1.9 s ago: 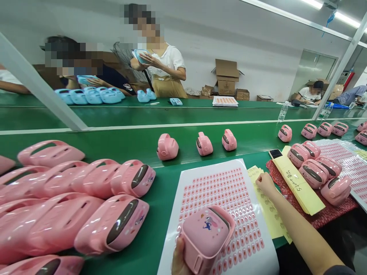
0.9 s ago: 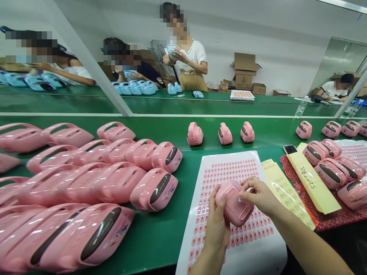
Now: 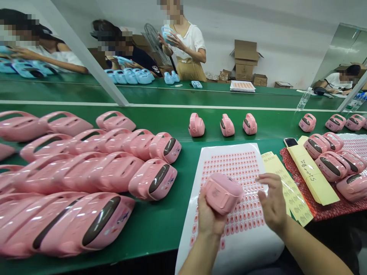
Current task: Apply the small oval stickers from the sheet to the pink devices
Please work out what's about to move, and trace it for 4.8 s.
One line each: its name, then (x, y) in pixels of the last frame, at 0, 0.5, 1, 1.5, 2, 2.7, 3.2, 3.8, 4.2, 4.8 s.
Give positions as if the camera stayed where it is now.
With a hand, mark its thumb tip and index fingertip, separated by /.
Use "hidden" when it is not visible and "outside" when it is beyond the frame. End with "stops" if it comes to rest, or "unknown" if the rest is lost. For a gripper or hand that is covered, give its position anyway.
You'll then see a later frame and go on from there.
pink device with handle: (222, 194) (209, 208) (210, 211) (223, 218) (222, 219) (232, 201) (234, 201) (235, 204) (234, 204) (231, 204)
left hand: (206, 186)/(215, 179) (188, 206)/(197, 192) (190, 206)/(199, 193) (205, 211)/(218, 194) (205, 212)/(216, 196) (213, 204)/(229, 189) (215, 204)/(229, 188) (217, 204)/(226, 190) (219, 205)/(231, 187) (218, 205)/(230, 184)
right hand: (258, 194)/(256, 188) (274, 227)/(268, 215) (274, 227)/(267, 216) (264, 212)/(262, 207) (252, 224)/(252, 197) (249, 194)/(260, 184) (252, 196)/(260, 188) (250, 197)/(258, 184) (248, 198)/(255, 183) (255, 210)/(260, 195)

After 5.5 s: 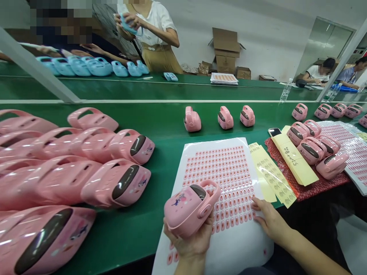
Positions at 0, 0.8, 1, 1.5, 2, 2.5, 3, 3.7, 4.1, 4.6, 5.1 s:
pink device with handle: (190, 209) (203, 209) (223, 212) (230, 224) (225, 227) (226, 227) (226, 229) (230, 231) (230, 229) (229, 223) (207, 178)
left hand: (165, 220)/(176, 193) (183, 221)/(194, 196) (228, 228)/(201, 191) (235, 240)/(220, 201) (233, 240)/(214, 209) (233, 240)/(216, 213) (231, 243)/(214, 218) (233, 248)/(214, 214) (234, 243)/(216, 215) (229, 241)/(220, 220) (178, 194)/(181, 171)
right hand: (256, 216)/(250, 199) (259, 207)/(255, 199) (256, 195)/(258, 187) (250, 220)/(242, 226) (247, 236)/(241, 242) (240, 241)/(238, 245) (249, 243)/(228, 237) (237, 222)/(237, 186) (227, 235)/(233, 184) (224, 197)/(229, 171) (220, 157)/(222, 150)

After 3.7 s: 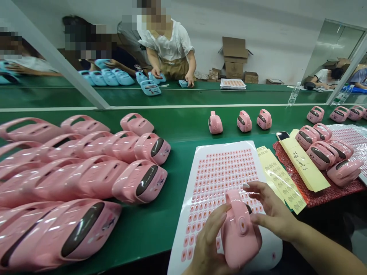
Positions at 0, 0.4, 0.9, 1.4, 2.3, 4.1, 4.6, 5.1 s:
pink device with handle: (240, 231) (241, 229) (239, 224) (218, 179) (211, 124) stops
pink device with handle: (244, 121) (244, 121) (244, 121) (244, 121) (244, 121) (217, 198) (229, 188) (228, 187)
left hand: (243, 249)/(226, 213) (244, 244)/(228, 215) (239, 241)/(231, 220) (194, 193)/(195, 171) (217, 177)/(220, 173) (194, 190)/(206, 183) (216, 178)/(215, 171) (218, 180)/(214, 175)
right hand: (247, 222)/(246, 188) (237, 235)/(243, 186) (234, 198)/(239, 173) (231, 159)/(231, 153) (215, 111)/(219, 102) (272, 156)/(275, 164) (233, 179)/(237, 182) (234, 181)/(234, 187)

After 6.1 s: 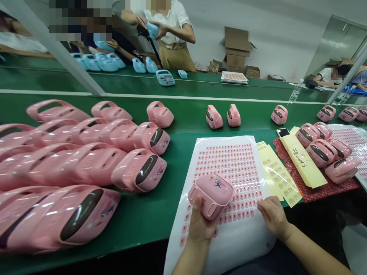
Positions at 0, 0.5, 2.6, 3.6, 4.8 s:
pink device with handle: (211, 196) (220, 197) (213, 209) (216, 204) (234, 215)
left hand: (199, 192)/(199, 180) (201, 210)/(208, 185) unknown
right hand: (262, 206)/(256, 202) (253, 193)/(257, 190) (237, 206)/(245, 190) (262, 199)/(263, 188) (249, 230)/(243, 224)

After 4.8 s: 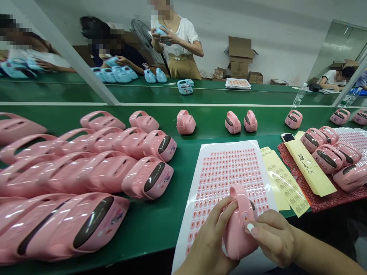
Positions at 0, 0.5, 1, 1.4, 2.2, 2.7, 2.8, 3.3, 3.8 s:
pink device with handle: (241, 225) (240, 224) (242, 222) (238, 218) (225, 210) (239, 191) (240, 191) (237, 190) (236, 193)
left hand: (230, 246)/(238, 203) (231, 244)/(237, 203) (235, 241)/(239, 203) (237, 233)/(230, 198) (208, 210)/(227, 194) (221, 189)/(241, 179) (229, 190)/(244, 178) (223, 191)/(241, 180) (223, 191)/(240, 181)
right hand: (256, 242)/(251, 236) (255, 241)/(248, 228) (240, 218)/(249, 181) (240, 201)/(243, 176) (241, 199)/(253, 168) (257, 181)/(259, 162) (257, 190)/(260, 170) (257, 185)/(254, 169) (259, 190)/(253, 175)

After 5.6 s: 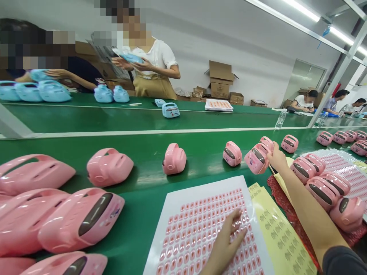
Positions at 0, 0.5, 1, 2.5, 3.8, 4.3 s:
pink device with handle: (257, 159) hidden hidden outside outside outside
right hand: (267, 155)/(268, 147) (277, 207)/(275, 208) (269, 205)/(270, 209) outside outside outside

